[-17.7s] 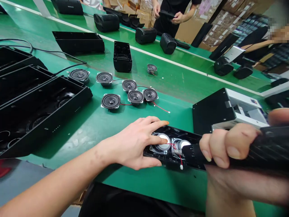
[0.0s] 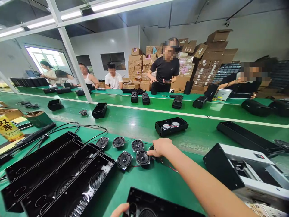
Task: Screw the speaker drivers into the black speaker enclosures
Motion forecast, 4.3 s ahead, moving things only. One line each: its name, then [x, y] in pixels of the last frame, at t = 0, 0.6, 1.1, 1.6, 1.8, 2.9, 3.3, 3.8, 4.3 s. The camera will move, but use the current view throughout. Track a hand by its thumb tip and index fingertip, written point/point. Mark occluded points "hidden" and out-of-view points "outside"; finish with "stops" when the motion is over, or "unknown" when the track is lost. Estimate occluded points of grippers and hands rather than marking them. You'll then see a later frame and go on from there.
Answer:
round speaker driver with wire: [154, 151] [165, 141] [187, 159] [185, 174] [184, 173] outside outside stops
round speaker driver with wire: [143, 159] [145, 160] [141, 169] [143, 169] [152, 160] outside outside outside outside
right hand: [152, 153]/[156, 147] [160, 145]/[160, 140] [180, 157]/[182, 154] [182, 178]/[183, 166] [182, 175]/[186, 171] outside outside outside outside

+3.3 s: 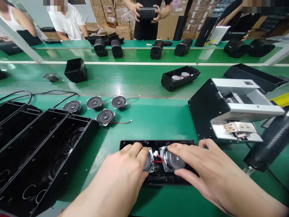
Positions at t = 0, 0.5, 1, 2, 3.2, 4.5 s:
black speaker enclosure: [157, 163] [157, 163] [157, 163] [157, 163] [162, 158] [178, 164]
round speaker driver with wire: [173, 158] [172, 157] [172, 157] [171, 157] [172, 157] [189, 162]
left hand: [143, 168]/[148, 162] [145, 165]/[152, 158] [147, 166]/[152, 155] [147, 167]/[151, 157] [162, 181]/[175, 151] [167, 172]/[195, 162]
right hand: [180, 168]/[170, 152] [176, 168]/[169, 150] [179, 162]/[169, 149] [179, 163]/[170, 152] unknown

